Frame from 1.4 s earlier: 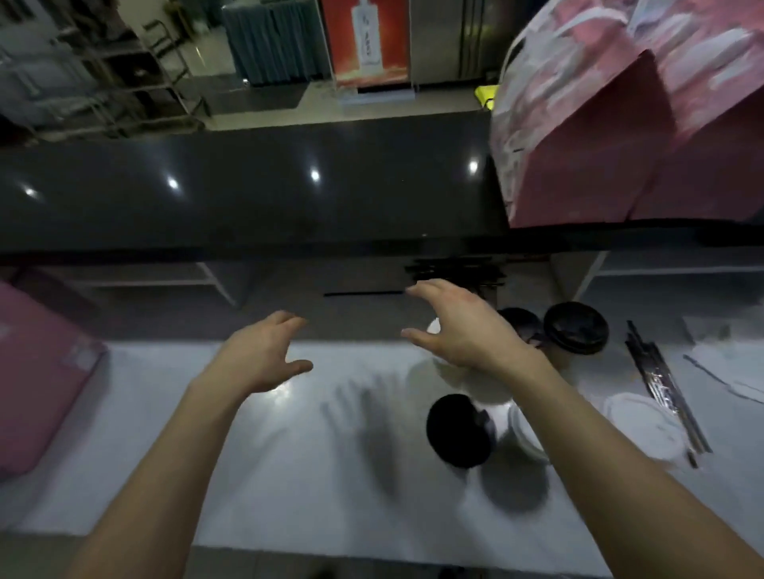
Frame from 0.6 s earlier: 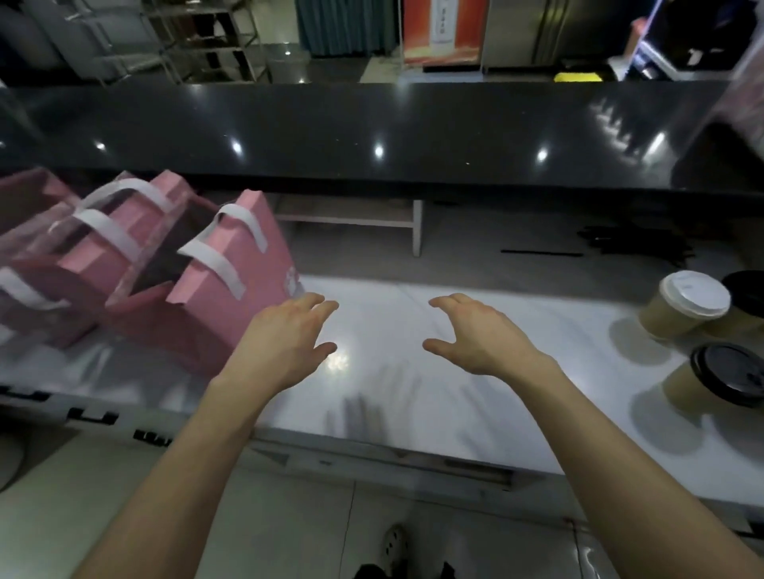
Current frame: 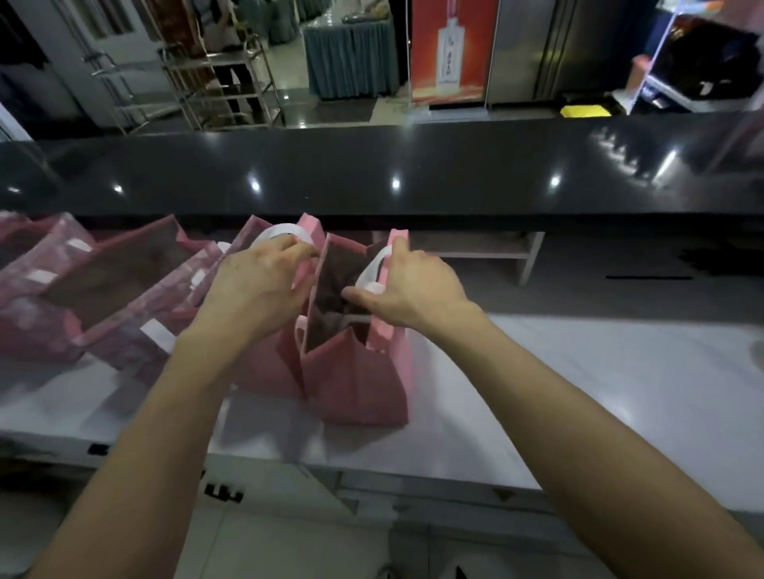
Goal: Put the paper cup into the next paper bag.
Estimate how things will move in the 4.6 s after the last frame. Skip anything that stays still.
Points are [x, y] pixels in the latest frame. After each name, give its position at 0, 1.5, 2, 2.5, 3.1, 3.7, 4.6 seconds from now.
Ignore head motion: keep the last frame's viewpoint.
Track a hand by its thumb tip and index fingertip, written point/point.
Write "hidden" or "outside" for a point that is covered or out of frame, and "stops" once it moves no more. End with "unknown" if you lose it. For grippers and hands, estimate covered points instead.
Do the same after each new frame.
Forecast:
pink paper bag with white handles: [356, 334] [570, 360] [630, 344] [625, 336] [621, 347] [668, 358] [684, 358]
paper cup with white lid: outside outside outside outside outside outside [692, 342]
left hand: [315, 266]/[317, 247] [586, 276]/[656, 246] [651, 254]/[705, 222] [674, 246]/[729, 215] [694, 257]/[703, 218] outside/[727, 240] outside/[743, 241]
right hand: [347, 292]/[398, 248] [758, 305]/[759, 299] outside outside outside outside [721, 356]/[656, 315]

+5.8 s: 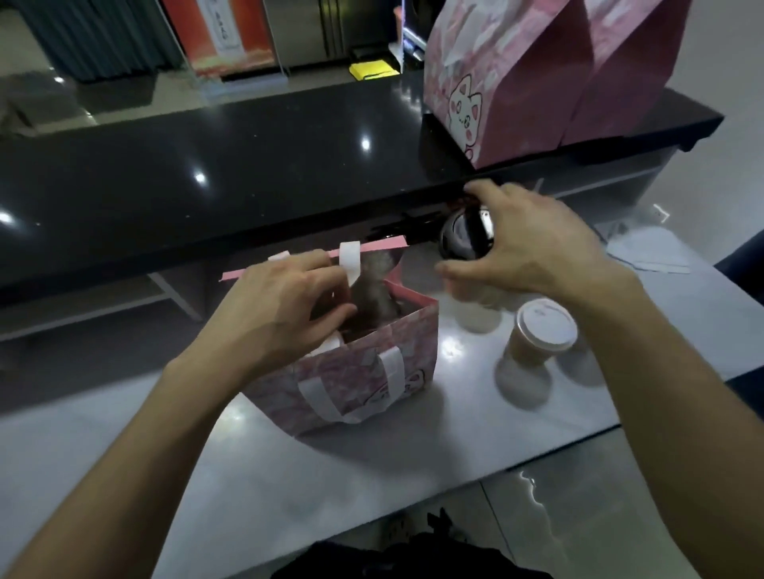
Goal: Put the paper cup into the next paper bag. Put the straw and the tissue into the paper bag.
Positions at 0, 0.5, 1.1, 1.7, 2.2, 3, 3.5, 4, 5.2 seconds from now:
pink paper bag with white handles: [346, 346] [351, 339] [369, 339] [366, 344] [363, 341] [292, 370] stops
paper cup with black lid: [468, 248] [364, 247] [367, 303] [376, 342] [372, 341] hidden hidden hidden hidden
wrapped black straws: [590, 271] [590, 271] [590, 271] [590, 271] [590, 271] [590, 271] [590, 271] [604, 253] [611, 236]
left hand: [351, 307]/[340, 301] [322, 356]/[298, 234] [333, 382]/[295, 235] [338, 385]/[303, 239] [340, 376]/[302, 240] [531, 245]/[514, 225] [584, 259]/[565, 241] [625, 220]/[611, 225] [638, 218]/[640, 227]
right hand: [434, 272]/[467, 205] [339, 240]/[334, 193] [380, 332]/[349, 272] [378, 323]/[350, 293] [366, 314]/[346, 300] [595, 220]/[583, 219] [603, 289]/[617, 291] [622, 243]/[626, 247] [633, 233]/[638, 243]

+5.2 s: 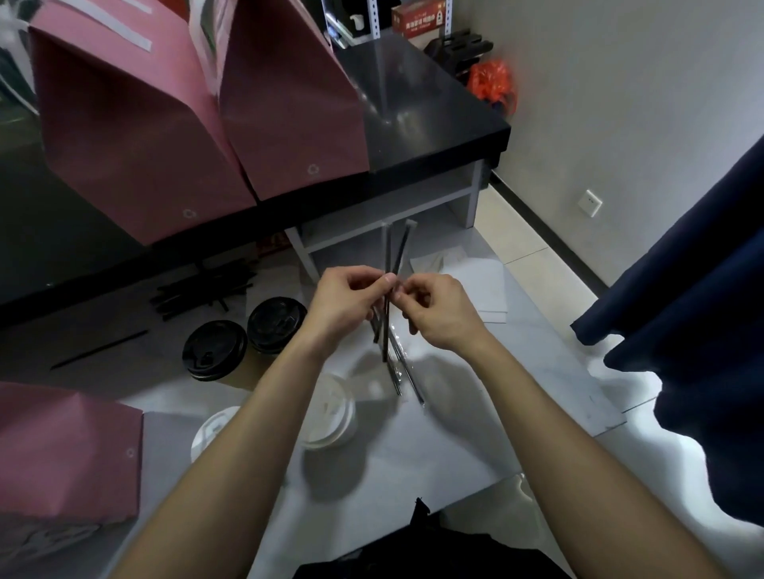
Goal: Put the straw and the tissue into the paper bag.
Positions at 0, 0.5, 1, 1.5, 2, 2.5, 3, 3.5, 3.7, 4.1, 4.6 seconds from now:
pink paper bag with white handles: [62, 472] [62, 472] [62, 472] [62, 472] [62, 472] [62, 472] [62, 472] [62, 472] [62, 472] [62, 472] [89, 425]
wrapped black straws: [390, 290] [366, 271] [391, 267] [403, 280] [360, 277] [386, 268] [362, 297] [275, 306] [217, 340] [181, 398] outside
white paper tissues: [475, 284] [452, 290] [445, 286] [438, 313] [414, 298] [454, 290] [426, 286] [276, 303] [197, 348] [151, 368] outside
left hand: [391, 276]/[396, 287] [363, 259]/[374, 273] [413, 294]/[413, 258] [417, 297]/[410, 301] [390, 294]/[385, 297] [425, 284]/[421, 283] [392, 273]/[390, 283] [264, 334]/[271, 325] [195, 377]/[180, 382] [141, 414]/[146, 403] outside
right hand: [395, 292]/[402, 305] [468, 300]/[466, 299] [472, 279]/[471, 281] [497, 326]/[492, 322] [470, 316]/[468, 318] [508, 256]/[507, 267] [449, 265]/[446, 268] [294, 304]/[294, 324] [204, 350]/[214, 378] [136, 379]/[165, 376] outside

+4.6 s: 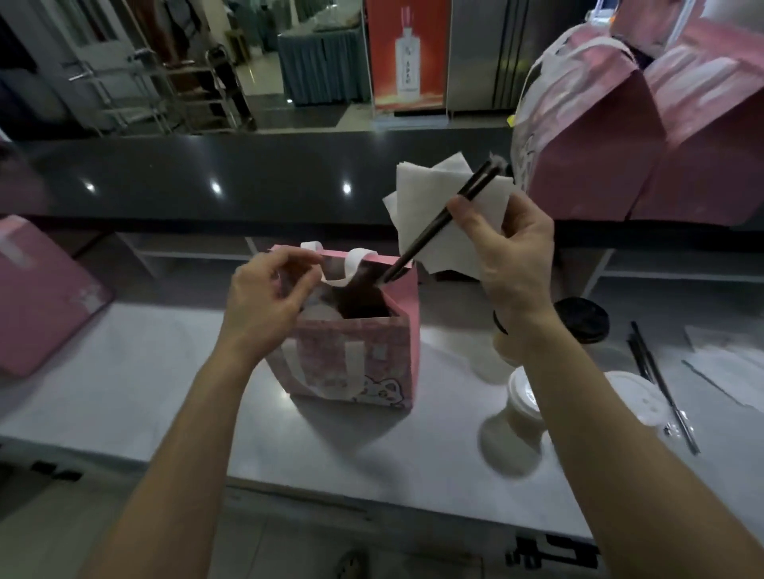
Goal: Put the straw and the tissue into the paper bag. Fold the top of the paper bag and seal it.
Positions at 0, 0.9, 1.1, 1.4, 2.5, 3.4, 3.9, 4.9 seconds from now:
pink paper bag with white handles: [349, 332] [286, 325] [299, 321] [318, 320] [332, 321] [334, 325] [339, 329] [333, 333]
left hand: [316, 276]/[320, 263] [265, 307]/[271, 261] [259, 345]/[284, 283] [277, 313]/[295, 281] [291, 277]/[277, 275] [302, 276]/[302, 272] [301, 279]/[300, 279] [337, 291]/[340, 287]
right hand: [453, 205]/[459, 204] [327, 277]/[338, 272] [378, 321]/[409, 288] [380, 329]/[400, 297] [408, 302]/[405, 280] [406, 291]/[399, 282] [408, 293]/[415, 294] [358, 290]/[356, 290]

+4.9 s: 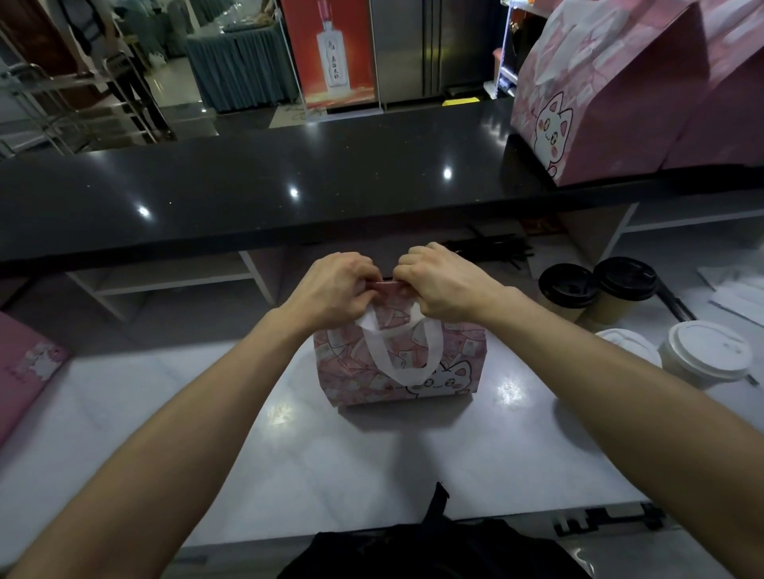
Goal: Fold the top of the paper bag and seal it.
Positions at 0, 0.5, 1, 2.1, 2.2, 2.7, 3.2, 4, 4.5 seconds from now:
pink paper bag with white handles: [400, 341] [398, 342] [396, 336] [382, 336] [383, 342] [389, 359] [392, 326] [465, 138] [474, 125]
left hand: [378, 293]/[379, 289] [334, 312]/[331, 296] [326, 288]/[332, 280] [327, 390]/[323, 397] [324, 398]/[325, 403] [371, 486]/[322, 375] [389, 445]/[342, 336] [513, 202]/[431, 132] [506, 164]/[440, 119]
right hand: [405, 288]/[401, 289] [453, 302]/[461, 292] [462, 294]/[468, 297] [443, 383]/[453, 394] [446, 392]/[456, 402] [401, 491]/[450, 369] [399, 451]/[449, 339] [501, 218]/[538, 126] [529, 266]/[533, 233]

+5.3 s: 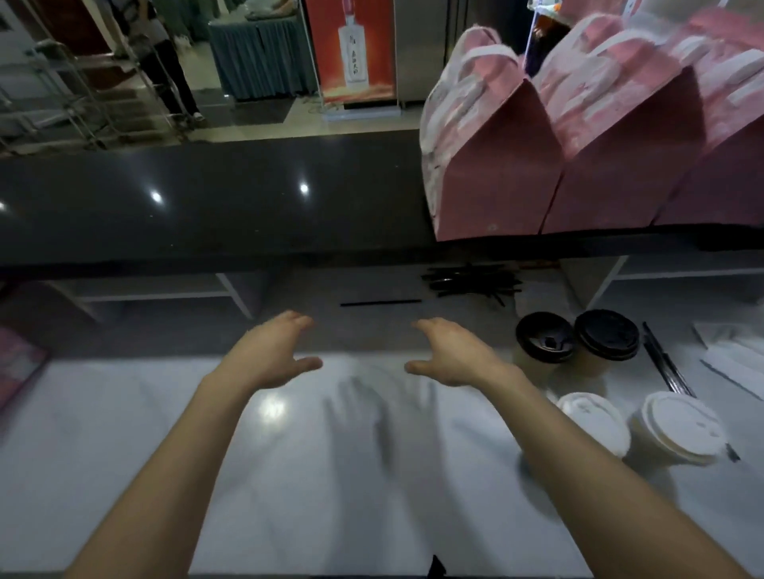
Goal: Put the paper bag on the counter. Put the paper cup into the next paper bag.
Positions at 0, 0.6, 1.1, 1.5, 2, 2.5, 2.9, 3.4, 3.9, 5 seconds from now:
pink paper bag with white handles: [18, 364] [18, 364] [18, 364] [37, 355] [148, 361] [303, 409] [394, 394] [426, 373] [402, 366] [450, 372]
paper cup with black lid: [543, 344] [543, 344] [543, 344] [543, 344] [543, 344] [543, 344] [540, 344] [536, 343] [528, 327] [426, 363]
left hand: [325, 358]/[315, 317] [153, 428]/[166, 385] outside outside outside [80, 401]/[109, 355] [277, 376]/[293, 306] [385, 318]/[384, 261] [392, 322]/[382, 290] [385, 425]/[359, 303]
right hand: [405, 363]/[416, 317] [235, 439]/[269, 385] outside/[1, 449] outside outside [177, 395]/[169, 361] [444, 391]/[435, 355] [539, 361]/[542, 322] [530, 350]/[538, 307] [436, 402]/[405, 328]

